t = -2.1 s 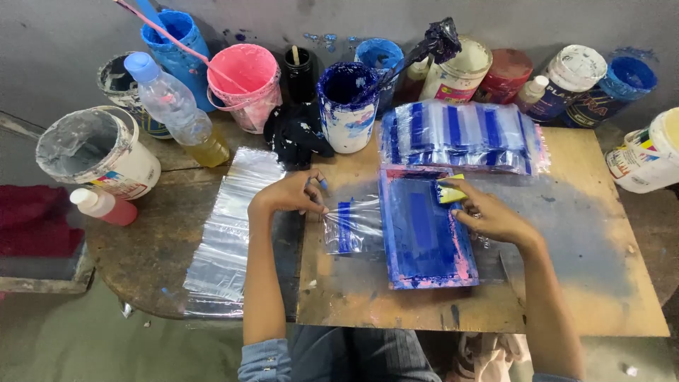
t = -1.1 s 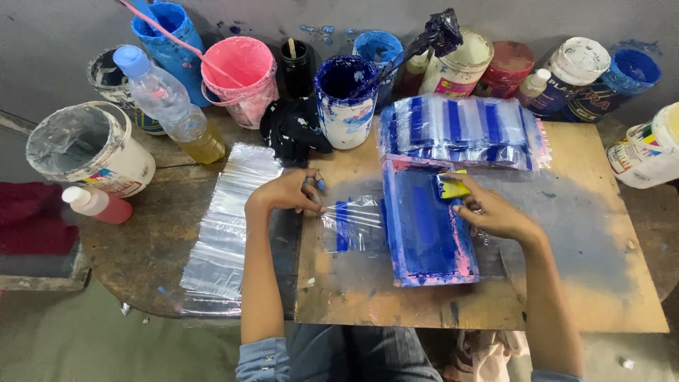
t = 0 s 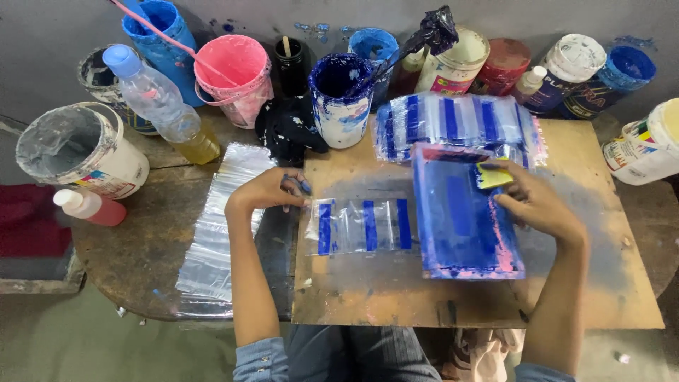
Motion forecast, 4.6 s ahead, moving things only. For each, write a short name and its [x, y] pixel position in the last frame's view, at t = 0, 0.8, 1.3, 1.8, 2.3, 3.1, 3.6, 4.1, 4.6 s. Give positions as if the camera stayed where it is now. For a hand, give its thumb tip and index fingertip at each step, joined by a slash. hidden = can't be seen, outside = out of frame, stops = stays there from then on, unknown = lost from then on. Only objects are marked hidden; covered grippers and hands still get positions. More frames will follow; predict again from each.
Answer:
blue screen printing frame: [465, 213] [514, 190] [458, 228] [444, 226] [443, 226] [447, 226] [448, 223] [441, 222] [439, 221]
yellow squeegee: [493, 175] [557, 156] [488, 188] [474, 188] [472, 188] [475, 187] [474, 181] [468, 180] [466, 181]
left hand: [308, 204]/[309, 191] [314, 206]/[297, 193] [310, 199]/[290, 188] stops
right hand: [495, 196]/[483, 167] [555, 181]/[559, 150] [489, 213]/[483, 188] [475, 212]/[473, 183] [469, 214]/[469, 185] [474, 211]/[474, 182] [474, 206]/[474, 179] [468, 207]/[467, 179] [464, 207]/[462, 180]

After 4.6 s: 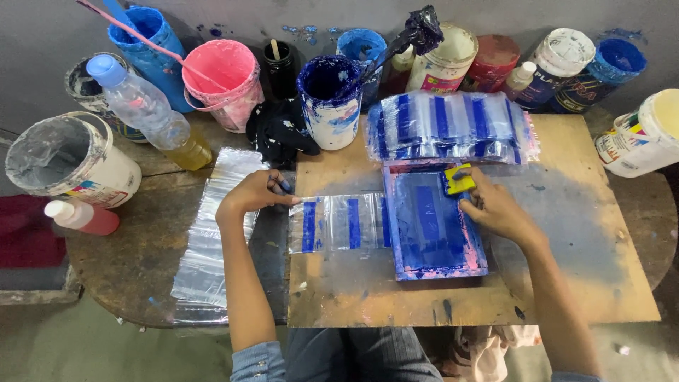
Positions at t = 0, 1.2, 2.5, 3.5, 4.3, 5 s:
yellow squeegee: [458, 179] [457, 171] [424, 174] [422, 179] [425, 196] [423, 198]
left hand: [293, 203]/[285, 192] [422, 260]/[411, 178] [394, 198]/[395, 168] stops
right hand: [457, 206]/[454, 178] [467, 169]/[466, 150] [428, 175]/[426, 175] [436, 180]/[423, 181] [440, 201]/[427, 200] [441, 203]/[426, 202]

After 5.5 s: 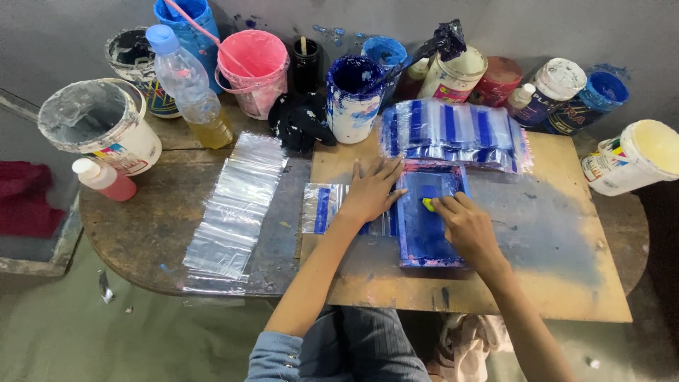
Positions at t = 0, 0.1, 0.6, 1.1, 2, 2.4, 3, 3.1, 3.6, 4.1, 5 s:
yellow squeegee: [430, 204] [430, 205] [431, 217] [432, 229] [437, 179] [430, 172] [428, 180] [428, 185] [432, 212] [433, 234] [457, 179]
right hand: [447, 212]/[432, 207] [448, 215]/[432, 209] [450, 226]/[434, 221] [453, 242]/[435, 233] [448, 180]/[443, 181] [439, 169]/[434, 172] [443, 180]/[432, 184] [445, 186]/[431, 189] [450, 218]/[434, 215] [453, 244]/[437, 240] [462, 175]/[468, 163]

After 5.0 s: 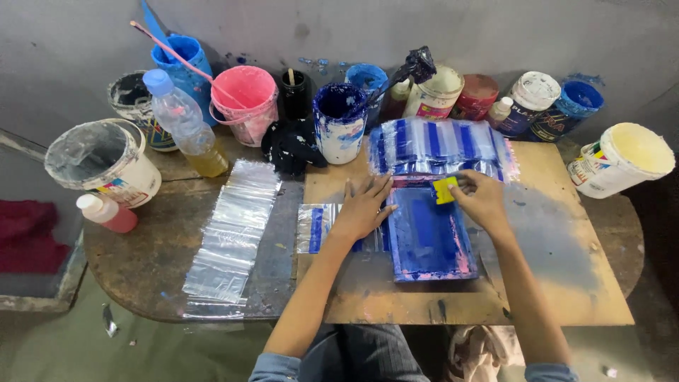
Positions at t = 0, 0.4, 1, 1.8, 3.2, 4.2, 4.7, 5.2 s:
blue screen printing frame: [431, 231] [430, 231] [426, 230] [428, 230] [545, 235] [551, 236] stops
yellow squeegee: [445, 190] [443, 192] [443, 192] [444, 194] [569, 202] stops
clear plastic strip with blue stripes: [320, 227] [320, 227] [320, 227] [320, 227] [378, 229] [375, 227] [452, 166] [460, 145]
left hand: [394, 207]/[393, 182] [394, 207]/[392, 182] [372, 186]/[377, 168] [303, 215]/[297, 219] [308, 213]/[307, 214] [308, 212]/[309, 211] [383, 172]/[378, 165] [397, 130]/[396, 114]
right hand: [449, 187]/[454, 175] [442, 188]/[453, 180] [451, 214]/[460, 177] [452, 211]/[451, 185] [574, 222]/[578, 197] [444, 223]/[443, 217] [539, 157]/[535, 154] [524, 133]/[519, 132]

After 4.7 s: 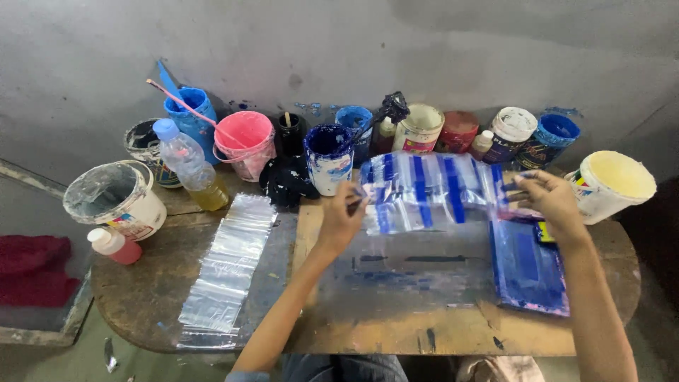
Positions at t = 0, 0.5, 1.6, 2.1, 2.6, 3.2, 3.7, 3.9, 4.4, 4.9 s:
clear plastic strip with blue stripes: [434, 194] [445, 174] [429, 175] stops
black paint-stained rag: [286, 181] [286, 181] [286, 181] [286, 181] [290, 180] [359, 249] [357, 246] stops
left hand: [369, 201]/[363, 194] [384, 163]/[382, 148] [268, 202]/[265, 198] [287, 208]/[288, 196] [293, 206]/[293, 201] [364, 227]/[358, 206] [356, 219]/[353, 233] [353, 218]/[350, 238] [357, 221]/[360, 226] [354, 223]/[351, 223]
right hand: [518, 184]/[514, 182] [507, 162]/[502, 161] [503, 287]/[510, 278] unknown

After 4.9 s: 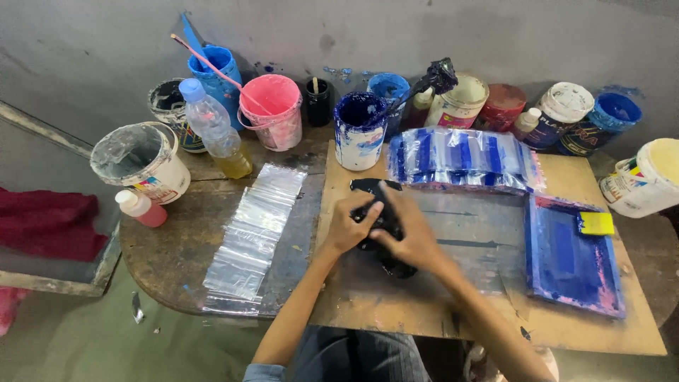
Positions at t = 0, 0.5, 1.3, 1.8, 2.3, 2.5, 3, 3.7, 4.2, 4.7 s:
black paint-stained rag: [383, 226] [486, 223] [336, 202] [308, 147] stops
plain clear plastic strip: [255, 230] [255, 230] [255, 230] [255, 230] [255, 230] [255, 230] [255, 230] [255, 230] [269, 211] [240, 201]
left hand: [383, 203]/[379, 204] [334, 188]/[354, 209] [284, 195]/[281, 185] [288, 200]/[279, 184] [293, 211]/[284, 185] [283, 213]/[282, 184] [268, 197]/[273, 193] [253, 202]/[263, 201] [251, 195]/[261, 189] [205, 223]/[204, 216]
right hand: [368, 233]/[378, 184] [482, 251]/[472, 213] [352, 223]/[331, 204] [308, 133]/[300, 135] [299, 183]/[287, 174] [301, 193]/[291, 186] [290, 204]/[288, 192] [292, 187]/[286, 183] [289, 187]/[287, 186] [287, 164]/[282, 157]

